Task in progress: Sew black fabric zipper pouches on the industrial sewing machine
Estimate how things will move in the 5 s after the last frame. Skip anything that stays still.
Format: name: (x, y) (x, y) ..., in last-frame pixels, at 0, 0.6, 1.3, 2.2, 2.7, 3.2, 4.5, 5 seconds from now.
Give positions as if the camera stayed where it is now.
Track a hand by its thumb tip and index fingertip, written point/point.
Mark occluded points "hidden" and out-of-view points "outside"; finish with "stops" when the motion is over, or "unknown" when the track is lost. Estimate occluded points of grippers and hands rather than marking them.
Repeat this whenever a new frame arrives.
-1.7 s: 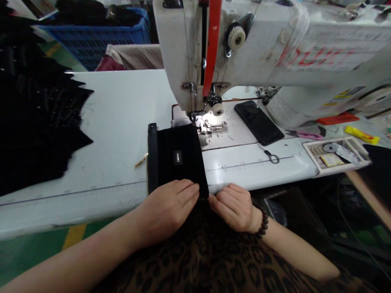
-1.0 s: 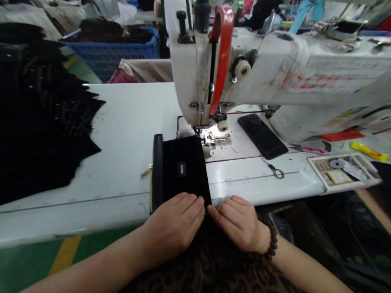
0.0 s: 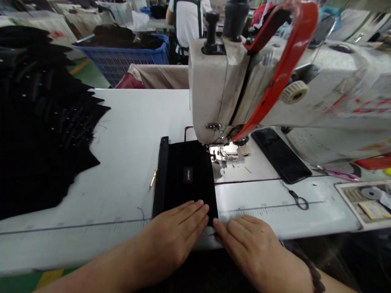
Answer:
black fabric zipper pouch: (186, 179) (186, 158) (182, 138) (178, 126) (178, 126) (175, 116) (174, 176) (173, 179)
left hand: (196, 233)/(210, 221) (193, 197)/(206, 191) (192, 166)/(203, 164) unknown
right hand: (229, 240)/(212, 225) (219, 208)/(209, 195) (215, 176)/(208, 165) (211, 176)/(208, 161) (210, 175)/(208, 160) (211, 175)/(208, 160) (222, 187)/(211, 174) (234, 202)/(234, 202)

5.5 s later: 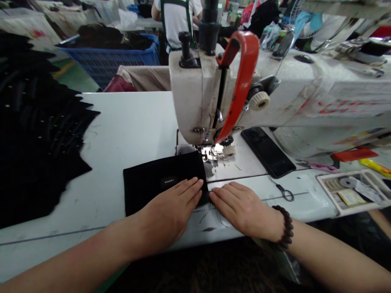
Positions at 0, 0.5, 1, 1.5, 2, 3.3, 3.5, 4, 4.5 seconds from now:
black fabric zipper pouch: (166, 184) (164, 184) (164, 172) (164, 160) (164, 150) (164, 141) (164, 140) (163, 147) (163, 149)
left hand: (188, 212)/(202, 194) (192, 211)/(204, 191) (190, 194)/(201, 180) (190, 180)/(201, 168) (192, 169)/(199, 160) (188, 158)/(197, 158) (188, 158)/(197, 158) (192, 168)/(200, 165) (189, 170)/(200, 166)
right hand: (219, 204)/(211, 200) (218, 206)/(209, 201) (216, 195)/(207, 188) (213, 177)/(207, 178) (214, 165)/(208, 167) (209, 167)/(205, 153) (206, 173)/(204, 159) (230, 183)/(231, 181) (209, 167)/(201, 161)

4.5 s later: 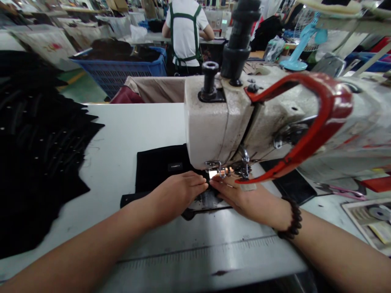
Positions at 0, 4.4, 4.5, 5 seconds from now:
black fabric zipper pouch: (168, 169) (171, 161) stops
right hand: (220, 192)/(210, 184) (222, 179)/(214, 187) (223, 178)/(214, 187) (218, 179)/(211, 178)

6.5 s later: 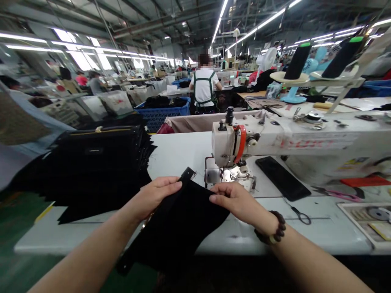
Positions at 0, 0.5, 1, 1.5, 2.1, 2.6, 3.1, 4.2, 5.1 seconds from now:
black fabric zipper pouch: (174, 226) (185, 223) (189, 222) (190, 223) (186, 205) (172, 201) (196, 208) (213, 195) (218, 187)
left hand: (186, 186)/(190, 185) (195, 194)/(198, 197) (198, 193)/(200, 199) (191, 197)/(196, 201) (187, 209)/(199, 201) (200, 228)/(207, 225) (217, 249)/(223, 247) (248, 212)/(250, 210) (251, 199)/(256, 199)
right hand: (209, 199)/(210, 203) (206, 206)/(198, 191) (204, 199)/(205, 195) (200, 204)/(199, 203) (209, 194)/(205, 194) (213, 207)/(216, 202) (225, 236)/(227, 230) (248, 202)/(247, 199) (252, 192)/(250, 190)

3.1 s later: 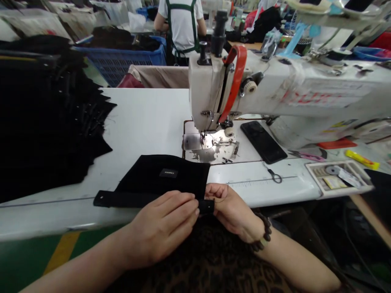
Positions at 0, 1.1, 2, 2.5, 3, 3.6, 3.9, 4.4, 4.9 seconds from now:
black fabric zipper pouch: (165, 181) (187, 166) (192, 159) (169, 190) (166, 187) (167, 186) (166, 186) (167, 182) (168, 180)
left hand: (189, 222)/(198, 217) (228, 182)/(229, 178) (233, 167)/(237, 166) (200, 218)/(215, 211) (195, 213)/(195, 203) (193, 213)/(196, 206) (192, 212)/(195, 209) (192, 213)/(197, 205) (193, 213)/(198, 204)
right hand: (200, 208)/(203, 200) (228, 170)/(227, 167) (233, 159)/(231, 157) (213, 196)/(214, 196) (202, 207)/(204, 212) (203, 204)/(204, 211) (202, 204)/(203, 211) (205, 201)/(202, 205) (202, 207)/(201, 205)

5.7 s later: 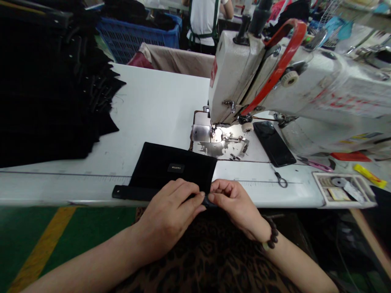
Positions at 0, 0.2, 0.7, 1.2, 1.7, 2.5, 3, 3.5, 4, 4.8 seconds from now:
black fabric zipper pouch: (173, 172) (174, 173) (204, 170) (207, 175) (204, 171) (199, 171) (159, 147) (155, 144) (153, 142) (153, 142)
left hand: (200, 205)/(205, 199) (203, 206)/(207, 199) (145, 180)/(147, 178) (152, 195)/(154, 193) (145, 195)/(151, 198) (143, 187)/(148, 189) (114, 147)/(104, 129) (202, 152)/(201, 152) (203, 147)/(200, 149) (200, 148)/(199, 150)
right hand: (206, 196)/(208, 198) (207, 193)/(212, 199) (236, 187)/(236, 191) (238, 197)/(236, 198) (236, 191)/(233, 191) (228, 193)/(231, 196) (242, 234)/(222, 226) outside (226, 133)/(227, 135) (225, 183)/(225, 189)

